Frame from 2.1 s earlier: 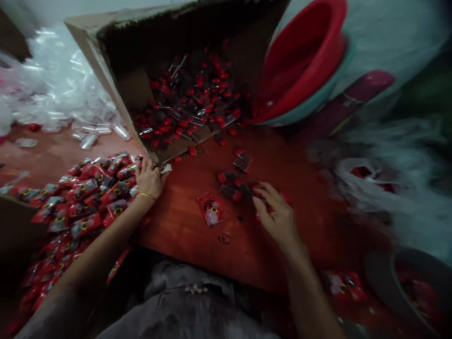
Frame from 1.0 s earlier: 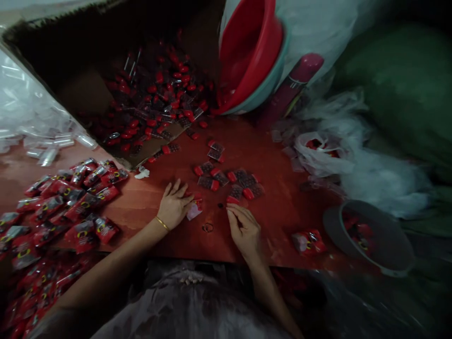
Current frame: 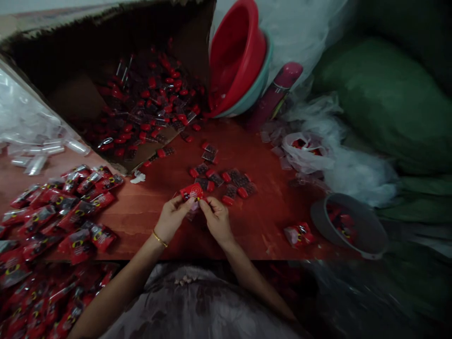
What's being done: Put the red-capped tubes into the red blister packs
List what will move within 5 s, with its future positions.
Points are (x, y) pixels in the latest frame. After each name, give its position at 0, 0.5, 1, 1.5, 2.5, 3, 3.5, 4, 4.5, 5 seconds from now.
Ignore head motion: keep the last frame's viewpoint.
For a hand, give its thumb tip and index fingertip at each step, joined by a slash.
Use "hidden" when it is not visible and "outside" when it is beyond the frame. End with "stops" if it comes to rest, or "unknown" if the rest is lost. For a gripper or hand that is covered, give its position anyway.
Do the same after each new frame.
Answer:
red blister pack: (193, 198) (193, 200) (192, 203) (190, 203) (195, 199) (189, 195) (157, 199) (113, 208) stops
red blister pack: hidden hidden hidden hidden hidden hidden hidden (190, 208) (195, 197) (194, 195)
red-capped tube: (230, 195) (230, 195) (228, 197) (224, 206) (213, 210) (201, 205) (161, 200) (113, 208) stops
red-capped tube: (246, 190) (246, 190) (246, 190) (246, 190) (246, 190) (246, 190) (246, 190) (223, 196) (231, 192) (231, 192)
left hand: (195, 199)/(197, 196) (197, 200)/(197, 201) (191, 194)/(189, 199) (190, 194)/(189, 200) (204, 203)/(200, 202) (201, 201)/(199, 199) (167, 199)/(169, 201) (196, 212)/(195, 201) (195, 201)/(196, 192) (193, 195)/(191, 188)
right hand: (201, 201)/(198, 207) (201, 201)/(199, 212) (237, 198)/(225, 188) (227, 212)/(225, 203) (213, 217)/(213, 203) (199, 211)/(201, 196) (187, 201)/(189, 198) (222, 200)/(228, 189) (198, 204)/(198, 200) (206, 196)/(201, 196)

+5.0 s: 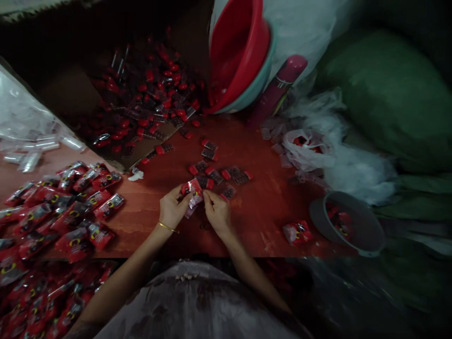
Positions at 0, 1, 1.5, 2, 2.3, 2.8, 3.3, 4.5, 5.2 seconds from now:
red blister pack: (193, 193) (205, 187) (197, 193) (191, 198) (192, 198) (193, 198) (195, 196) (191, 192) (185, 191)
red-capped tube: (228, 193) (228, 193) (228, 193) (229, 194) (229, 195) (224, 202) (213, 215) (204, 203) (189, 206)
left hand: (192, 193)/(190, 186) (191, 189)/(186, 174) (209, 205)/(204, 201) (196, 193)/(191, 193) (196, 191)/(193, 194) (192, 191)/(187, 198) (196, 193)/(195, 201) (200, 195)/(202, 199) (199, 196)/(201, 197)
right hand: (205, 194)/(200, 194) (216, 189)/(210, 194) (208, 194)/(203, 197) (219, 194)/(210, 190) (236, 198)/(229, 185) (227, 208)/(227, 198) (220, 222)/(219, 210) (204, 209)/(207, 199) (193, 212)/(197, 199)

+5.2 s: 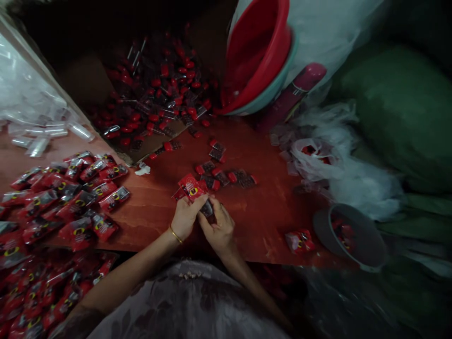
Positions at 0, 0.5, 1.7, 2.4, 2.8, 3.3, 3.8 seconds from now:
red blister pack: (193, 189) (193, 189) (212, 192) (236, 214) (238, 213) stops
red-capped tube: (205, 205) (203, 207) (221, 206) (237, 214) (238, 213) stops
left hand: (207, 196)/(209, 196) (205, 196)/(205, 197) (226, 207)/(225, 203) (231, 220)/(236, 212) (227, 220)/(231, 209) (225, 213)/(227, 214) (227, 212)/(229, 215)
right hand: (200, 211)/(205, 198) (196, 211)/(203, 195) (216, 214)/(225, 198) (233, 219)/(233, 213) stops

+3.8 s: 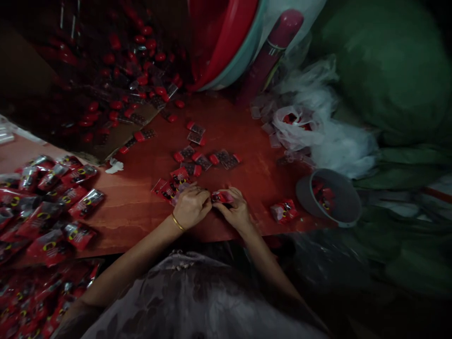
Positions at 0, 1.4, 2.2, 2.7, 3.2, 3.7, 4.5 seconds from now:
red blister pack: (181, 182) (181, 182) (181, 182) (179, 190) (174, 181) (173, 183) (163, 190)
left hand: (209, 198)/(211, 200) (81, 195)/(57, 178) (135, 169)/(134, 159) (180, 182)/(182, 178) (180, 179)/(176, 166) (179, 186)/(181, 191) (165, 177)/(166, 181)
right hand: (214, 203)/(214, 196) (197, 176)/(192, 168) (204, 182)/(204, 171) (205, 182)/(206, 170) (186, 177)/(182, 179) (185, 185)/(188, 198) (196, 172)/(186, 170)

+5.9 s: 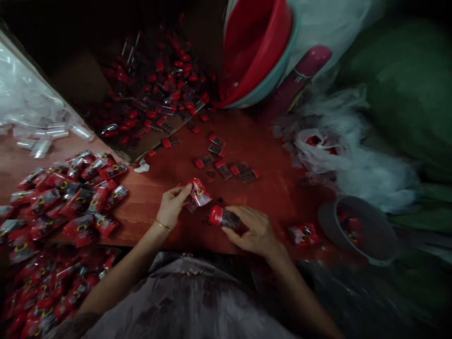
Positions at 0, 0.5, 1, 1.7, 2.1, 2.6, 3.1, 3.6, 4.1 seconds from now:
red blister pack: (200, 193) (203, 196) (200, 185) (195, 183) (192, 183) (197, 193) (92, 201) hidden hidden
red-capped tube: (225, 218) (217, 210) (215, 202) (208, 198) (201, 194) (198, 200) (91, 203) hidden hidden
left hand: (194, 185)/(193, 192) (197, 191)/(195, 193) (207, 200)/(201, 194) (206, 192)/(207, 191) (203, 188)/(203, 188) (204, 203)/(206, 206) (103, 198)/(106, 200) (182, 196)/(180, 187) (191, 194)/(193, 187)
right hand: (227, 223)/(223, 210) (218, 217)/(218, 205) (212, 206)/(215, 193) (204, 202)/(207, 191) (205, 204)/(206, 193) (203, 205)/(207, 202) (208, 204)/(205, 203) (208, 202)/(205, 203) (210, 198)/(208, 194)

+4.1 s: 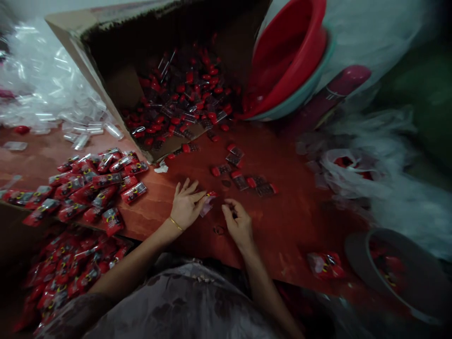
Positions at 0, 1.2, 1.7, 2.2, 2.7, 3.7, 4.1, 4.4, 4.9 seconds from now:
red blister pack: (208, 202) (205, 199) (202, 199) (201, 200) (207, 204) (197, 198) (198, 196) (199, 196) (203, 195)
red-capped tube: (239, 180) (239, 180) (234, 190) (236, 204) (226, 225) (213, 214) stops
left hand: (206, 199)/(208, 192) (207, 196)/(206, 196) (199, 190)/(198, 192) (197, 191)/(196, 194) (205, 198)/(204, 199) (211, 201)/(208, 197) (206, 200)/(210, 197) (207, 201)/(214, 203) (206, 204)/(214, 203)
right hand: (224, 206)/(223, 201) (217, 196)/(212, 204) (233, 194)/(238, 186) (233, 208)/(237, 200) (222, 234)/(220, 222) (206, 217)/(207, 208) (206, 213)/(206, 214) (206, 213)/(206, 221) (202, 213)/(203, 221)

